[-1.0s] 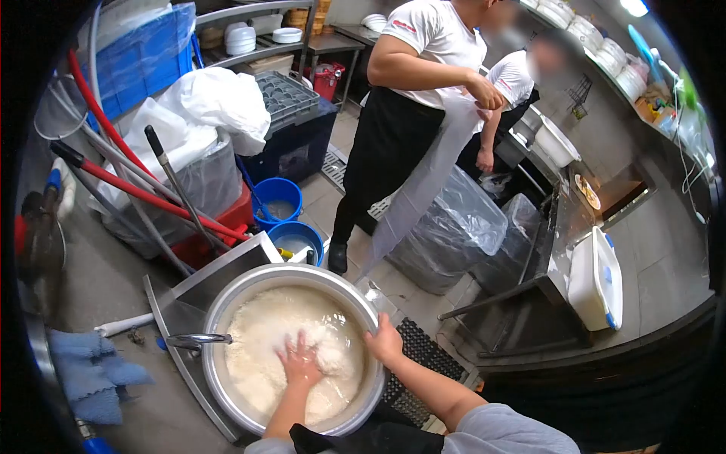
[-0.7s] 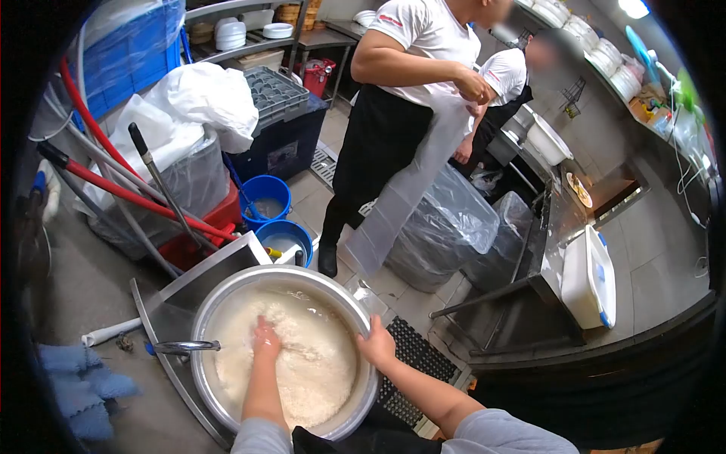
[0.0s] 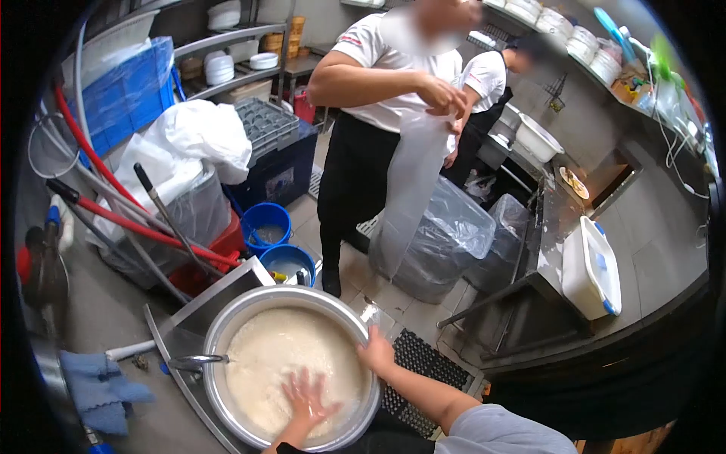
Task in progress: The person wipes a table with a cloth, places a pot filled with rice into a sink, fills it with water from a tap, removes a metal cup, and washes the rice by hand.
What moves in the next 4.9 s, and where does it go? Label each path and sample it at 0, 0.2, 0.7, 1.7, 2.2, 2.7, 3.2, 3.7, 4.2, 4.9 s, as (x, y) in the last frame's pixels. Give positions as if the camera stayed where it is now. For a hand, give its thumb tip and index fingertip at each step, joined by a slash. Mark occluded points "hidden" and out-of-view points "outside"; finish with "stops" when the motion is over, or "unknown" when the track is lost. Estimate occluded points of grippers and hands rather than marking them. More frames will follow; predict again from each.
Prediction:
left hand: (339, 403)/(322, 377) (346, 412)/(345, 386) (291, 347)/(288, 333) (289, 392)/(270, 391) (351, 405)/(339, 393) (319, 383)/(315, 361) (265, 367)/(247, 348) (325, 401)/(309, 404) (341, 370)/(337, 366) (268, 380)/(252, 386)

